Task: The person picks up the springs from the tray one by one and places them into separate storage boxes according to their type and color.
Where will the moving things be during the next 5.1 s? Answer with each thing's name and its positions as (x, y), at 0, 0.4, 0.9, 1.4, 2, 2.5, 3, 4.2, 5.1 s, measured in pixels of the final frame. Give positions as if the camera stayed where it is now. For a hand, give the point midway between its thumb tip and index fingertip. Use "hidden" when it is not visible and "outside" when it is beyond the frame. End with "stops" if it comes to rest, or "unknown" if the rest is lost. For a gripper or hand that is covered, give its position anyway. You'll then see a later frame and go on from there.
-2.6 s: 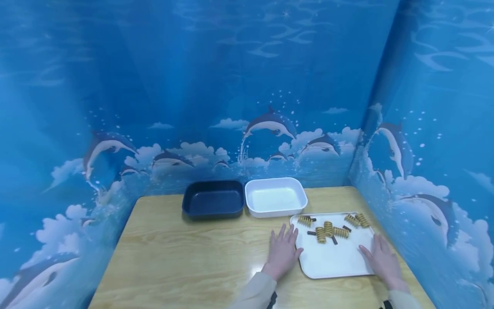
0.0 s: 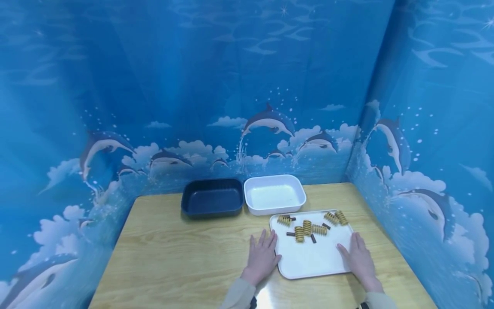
white tray: (313, 244) (308, 243) (310, 244) (308, 244) (301, 245) (295, 247) (288, 248) (275, 249) (265, 250)
right hand: (348, 241) (343, 241) (344, 234) (342, 235) (334, 237) (328, 237) (321, 239) (308, 241) (298, 242)

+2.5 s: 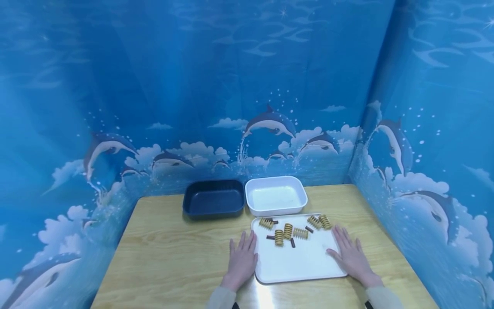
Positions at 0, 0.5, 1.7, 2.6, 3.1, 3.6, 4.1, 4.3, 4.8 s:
white tray: (296, 248) (289, 249) (276, 251) (266, 251) (259, 251) (254, 252) stops
left hand: (257, 245) (248, 246) (234, 248) (224, 249) (217, 250) (213, 249) (209, 249) (210, 249) (216, 242)
right hand: (330, 239) (322, 241) (309, 243) (299, 243) (293, 242) (288, 243) (285, 244) (285, 244) (289, 233)

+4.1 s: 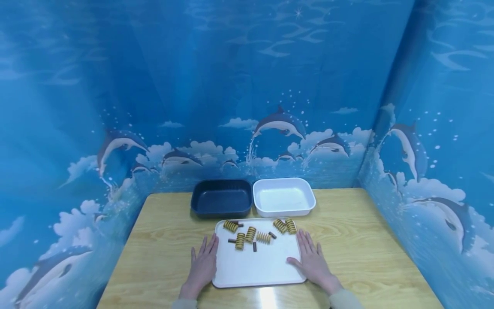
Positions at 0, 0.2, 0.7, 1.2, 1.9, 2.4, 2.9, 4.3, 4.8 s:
large yellow spring: (290, 227) (290, 227) (290, 227) (290, 227) (287, 225) (286, 226) (287, 227) (287, 196) (282, 197)
right hand: (292, 246) (292, 246) (296, 235) (294, 220) (284, 224) (281, 225) (282, 225) (283, 195) (279, 198)

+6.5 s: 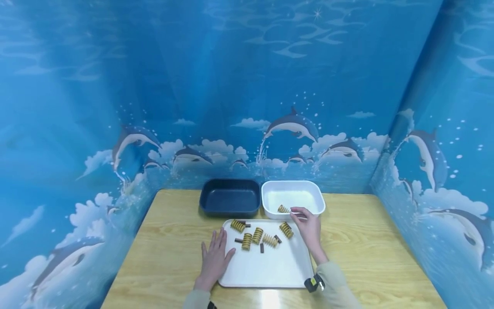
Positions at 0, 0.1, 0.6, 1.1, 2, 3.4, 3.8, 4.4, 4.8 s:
large yellow spring: (286, 230) (286, 230) (286, 230) (287, 229) (283, 231) (288, 224) (291, 222) (297, 200) (292, 202)
right hand: (291, 212) (291, 213) (287, 221) (283, 227) (279, 230) (284, 223) (286, 220) (293, 199) (290, 202)

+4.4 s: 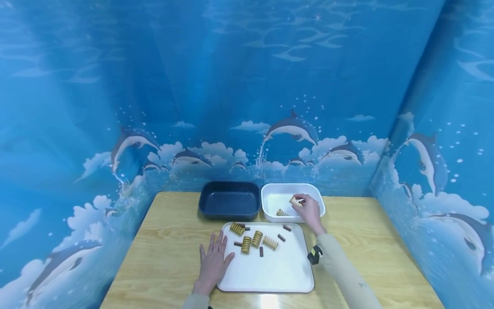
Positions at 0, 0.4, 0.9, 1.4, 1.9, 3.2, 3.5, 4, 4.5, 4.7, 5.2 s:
small brown spring: (281, 238) (281, 238) (281, 238) (281, 238) (281, 238) (283, 234) (282, 231) (275, 222) (249, 205) (243, 200) (240, 200)
right hand: (293, 201) (290, 205) (292, 200) (299, 207) (288, 225) (280, 232) (278, 231) (271, 223) (247, 206) (242, 202) (239, 203)

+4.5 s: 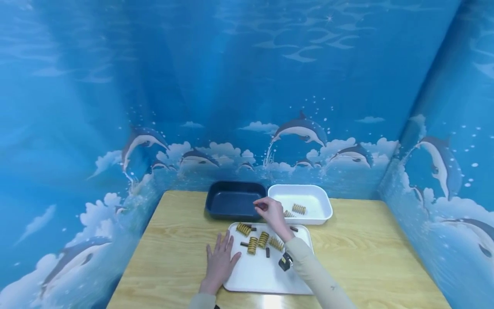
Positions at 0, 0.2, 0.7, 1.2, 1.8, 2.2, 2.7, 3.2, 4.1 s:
small brown spring: (259, 205) (252, 201) (248, 201) (248, 204) stops
right hand: (254, 206) (249, 203) (246, 203) (247, 204) (261, 196) (279, 207) (292, 220) (292, 230) (289, 235)

